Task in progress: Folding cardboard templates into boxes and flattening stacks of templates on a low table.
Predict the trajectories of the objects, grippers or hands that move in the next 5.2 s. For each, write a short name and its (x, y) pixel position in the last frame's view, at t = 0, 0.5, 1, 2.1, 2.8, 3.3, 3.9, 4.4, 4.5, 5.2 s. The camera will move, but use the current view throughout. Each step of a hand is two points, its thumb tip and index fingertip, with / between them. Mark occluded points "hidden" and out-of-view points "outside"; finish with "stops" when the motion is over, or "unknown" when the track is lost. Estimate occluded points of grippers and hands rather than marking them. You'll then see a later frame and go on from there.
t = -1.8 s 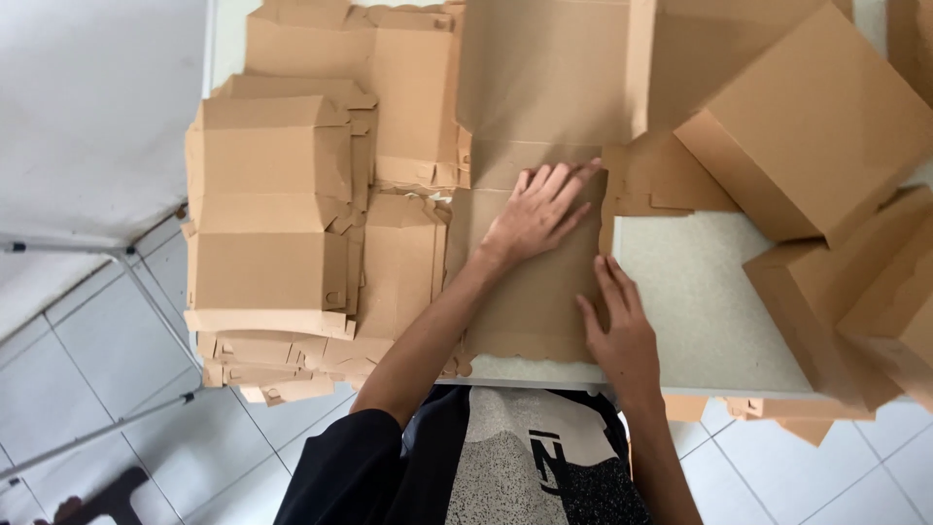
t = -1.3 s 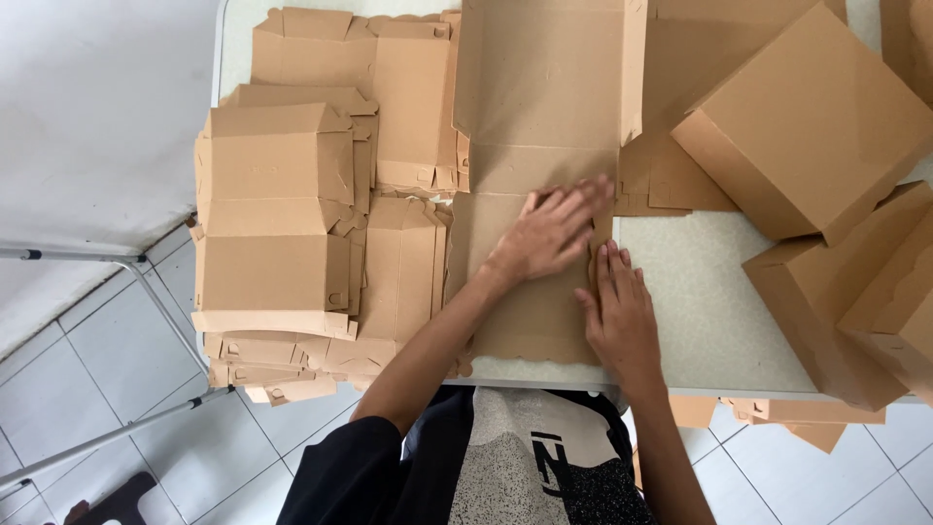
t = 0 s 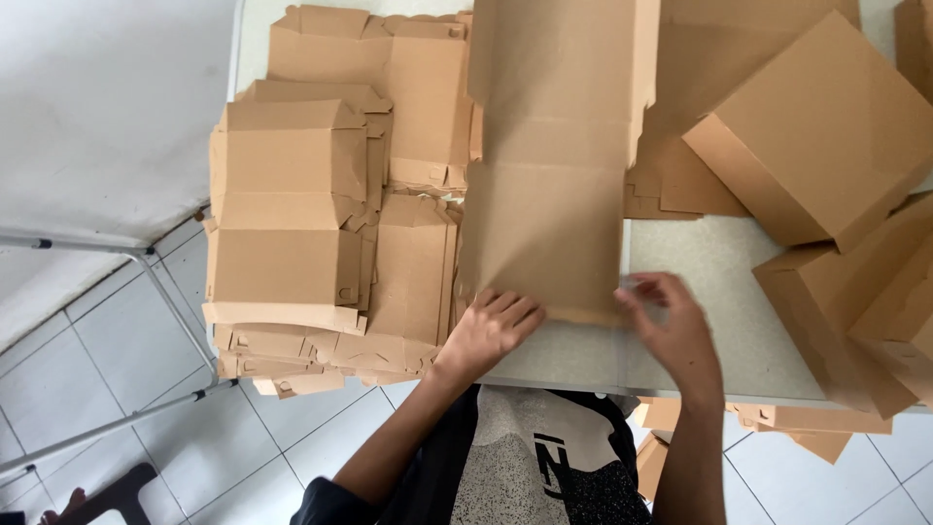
scalloped cardboard box template: (554, 146) (553, 137) (552, 135) (554, 130) (548, 137) (550, 134) (547, 133) (549, 132) (549, 140) (540, 228)
left hand: (533, 312)/(534, 315) (555, 321)/(554, 302) (552, 309)/(552, 307) (518, 268)/(495, 219) (495, 313)/(490, 279) (499, 269)/(488, 260) (526, 266)/(530, 219) (528, 295)/(503, 232) (524, 311)/(518, 253) (492, 363)/(476, 357)
right hand: (614, 293)/(629, 279) (608, 302)/(616, 281) (602, 301)/(620, 255) (577, 265)/(597, 222) (598, 321)/(606, 281) (598, 271)/(616, 271) (526, 265)/(537, 213) (546, 280)/(565, 230) (542, 301)/(559, 244) (697, 359)/(733, 333)

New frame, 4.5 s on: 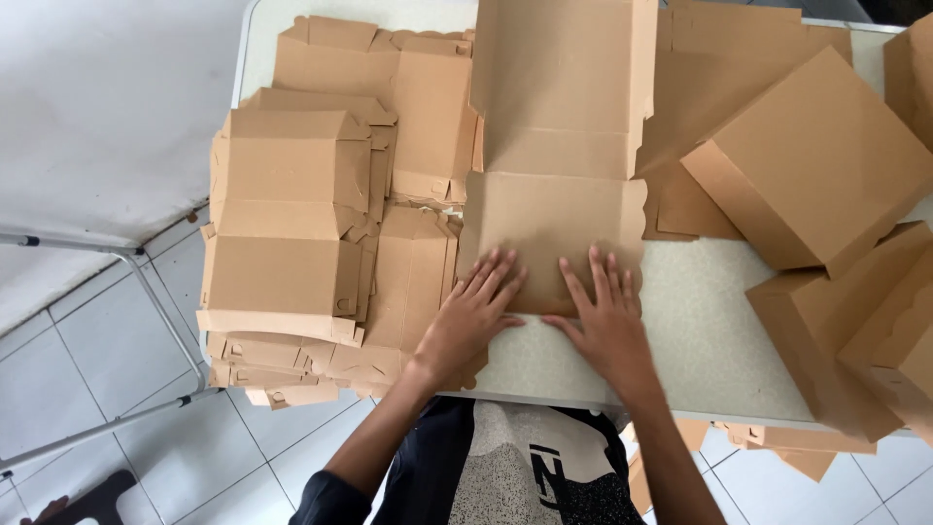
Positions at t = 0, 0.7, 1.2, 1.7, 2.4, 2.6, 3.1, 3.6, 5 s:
scalloped cardboard box template: (557, 155) (548, 243) (547, 249) (554, 198) (549, 190) (551, 188) (552, 183) (549, 187) (552, 191)
left hand: (526, 323)/(523, 265) (498, 378)/(482, 371) (463, 315)/(474, 278) (498, 270)/(455, 214) (518, 176)/(491, 129) (527, 203)/(505, 156) (540, 260)/(535, 217) (541, 222)/(514, 176) (479, 256)/(482, 230)
right hand: (545, 314)/(563, 258) (701, 379)/(737, 354) (620, 309)/(604, 281) (611, 257)/(665, 228) (545, 265)/(553, 220) (560, 251)/(576, 207) (541, 217)/(541, 176) (589, 222)/(614, 179) (594, 303)/(561, 261)

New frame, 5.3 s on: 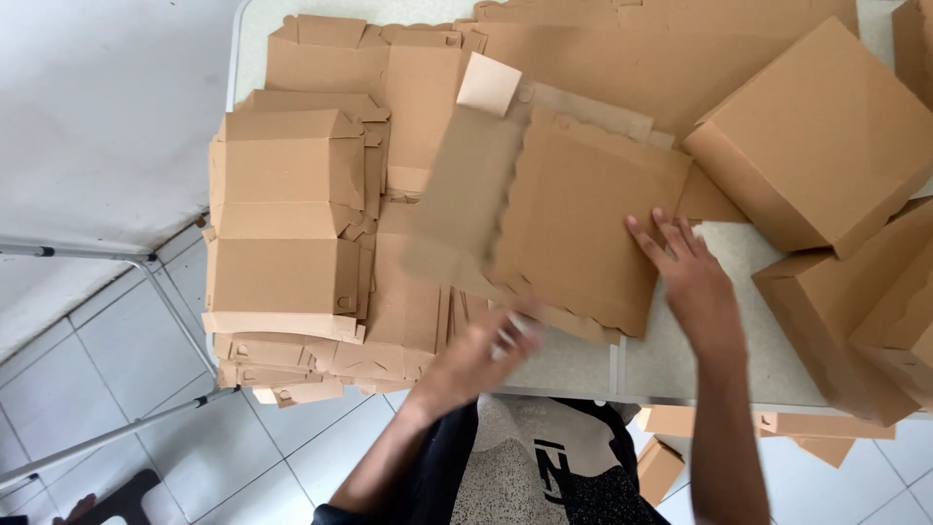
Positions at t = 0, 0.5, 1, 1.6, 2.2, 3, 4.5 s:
scalloped cardboard box template: (561, 211) (571, 230) (554, 230) (550, 230) (558, 221) (600, 226) (604, 224)
left hand: (527, 340)/(530, 319) (497, 256)/(479, 226) (436, 250)/(432, 208) (493, 227)/(472, 181) (534, 209)/(521, 169) (494, 225)/(493, 201) (471, 240)/(454, 192)
right hand: (674, 262)/(625, 220) (575, 334)/(597, 261) (583, 342)/(595, 275) (578, 335)/(593, 274) (575, 338)/(591, 273) (658, 296)/(669, 291) (527, 318)/(526, 268)

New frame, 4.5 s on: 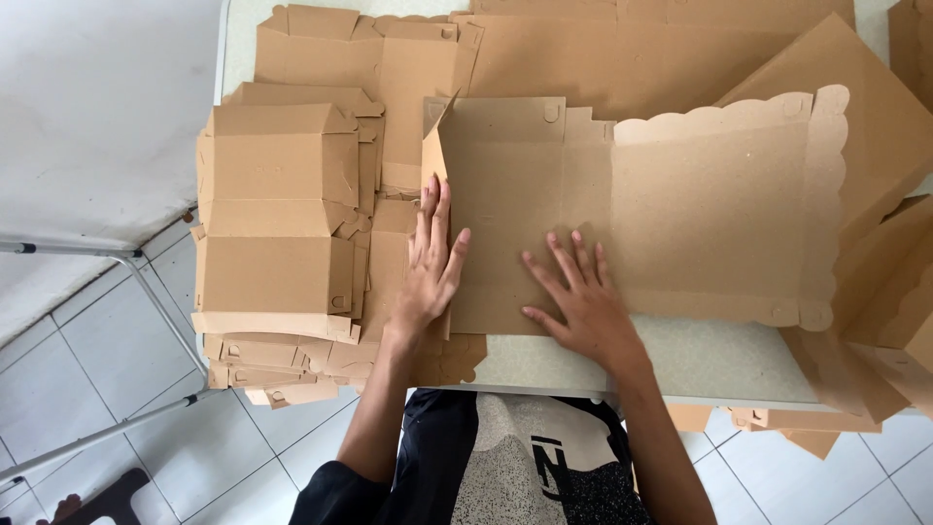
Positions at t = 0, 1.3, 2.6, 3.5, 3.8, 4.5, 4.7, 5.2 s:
scalloped cardboard box template: (601, 216) (604, 212) (606, 210) (601, 211) (597, 220) (544, 215) (559, 213) (599, 230)
left hand: (466, 233)/(448, 183) (452, 156)/(429, 116) (488, 244)/(469, 198) (478, 258)/(449, 213) (407, 268)/(416, 255) (416, 294)/(456, 226) (509, 270)/(517, 207) (555, 270)/(537, 214)
right hand: (523, 311)/(522, 261) (476, 328)/(454, 319) (494, 269)/(483, 254) (508, 265)/(504, 256) (551, 293)/(562, 250) (522, 290)/(499, 267) (631, 281)/(585, 256) (641, 303)/(671, 245)

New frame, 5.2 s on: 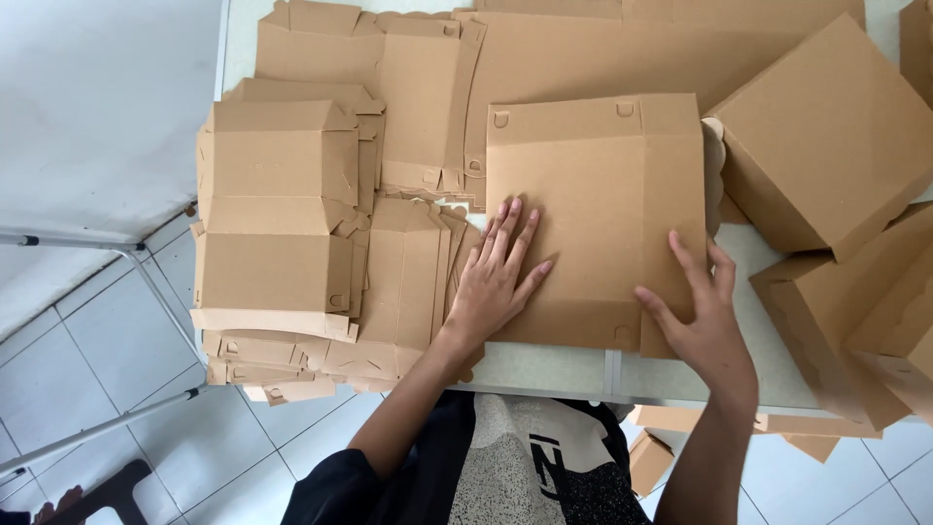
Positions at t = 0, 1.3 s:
right hand: (637, 299)/(667, 241) (562, 248)/(578, 203)

